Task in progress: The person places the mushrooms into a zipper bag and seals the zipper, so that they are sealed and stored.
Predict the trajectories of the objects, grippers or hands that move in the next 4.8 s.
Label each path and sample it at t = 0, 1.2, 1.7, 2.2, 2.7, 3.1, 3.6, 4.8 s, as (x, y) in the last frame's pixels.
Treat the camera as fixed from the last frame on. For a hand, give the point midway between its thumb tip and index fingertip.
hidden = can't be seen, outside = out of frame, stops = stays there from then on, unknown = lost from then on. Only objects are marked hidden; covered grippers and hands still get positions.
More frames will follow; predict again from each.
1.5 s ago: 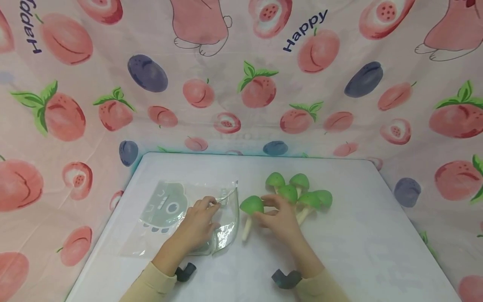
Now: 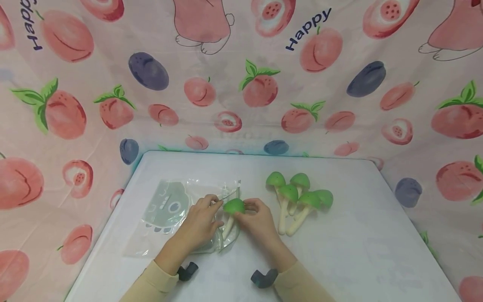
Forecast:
green-capped toy mushroom: (232, 213) (223, 208) (222, 208) (220, 209) hidden hidden hidden hidden
right hand: (240, 207) (238, 210) (234, 207) (231, 211) (232, 210) (229, 211) (228, 212) (239, 207)

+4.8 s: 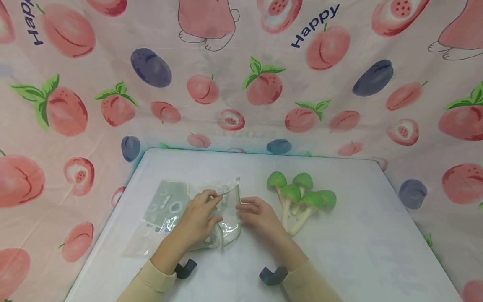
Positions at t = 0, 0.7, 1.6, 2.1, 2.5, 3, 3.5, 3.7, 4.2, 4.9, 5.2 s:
right hand: (241, 207) (259, 204) (286, 203) (303, 202) (313, 201) (322, 199) (325, 200) (324, 200) (321, 198) stops

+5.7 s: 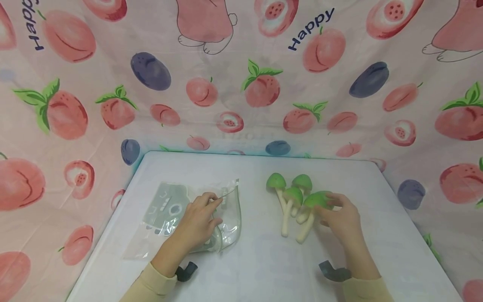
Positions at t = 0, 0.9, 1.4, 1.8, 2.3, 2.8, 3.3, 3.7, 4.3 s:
green-capped toy mushroom: (312, 211) (298, 215) (286, 210) (270, 210) (255, 209) (247, 208) (238, 210) (233, 211) (230, 212)
right hand: (321, 200) (308, 201) (295, 198) (281, 198) (266, 198) (258, 198) (250, 202) (243, 205) (237, 206)

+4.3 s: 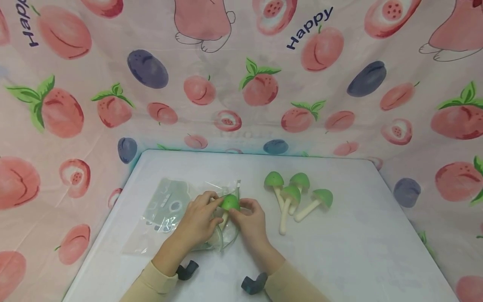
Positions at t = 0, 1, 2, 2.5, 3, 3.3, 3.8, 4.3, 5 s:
green-capped toy mushroom: (228, 211) (225, 209) (220, 208) (216, 211) stops
right hand: (235, 205) (239, 207) (235, 210) (234, 213) (229, 215) (233, 212) (238, 209) (246, 209) (264, 204)

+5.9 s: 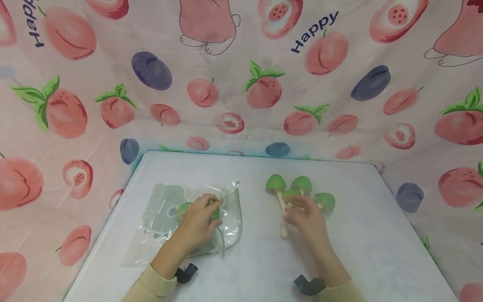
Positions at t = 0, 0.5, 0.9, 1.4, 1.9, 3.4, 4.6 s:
green-capped toy mushroom: (290, 205) (290, 205) (290, 205) (290, 206) (291, 206) (286, 207) (264, 207)
right hand: (289, 203) (300, 198) (303, 196) (303, 195) (300, 194) (295, 195) (273, 194)

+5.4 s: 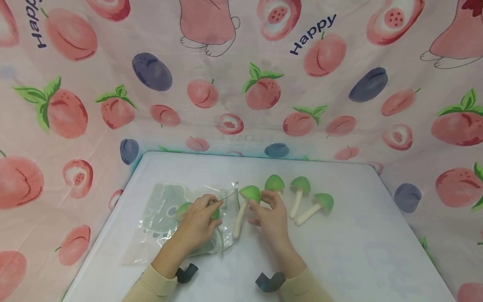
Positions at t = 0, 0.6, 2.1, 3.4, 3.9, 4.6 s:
green-capped toy mushroom: (246, 206) (238, 208) (231, 211) (228, 211) (225, 209) (222, 211)
right hand: (257, 196) (250, 200) (244, 203) (244, 205) (240, 209) (236, 210)

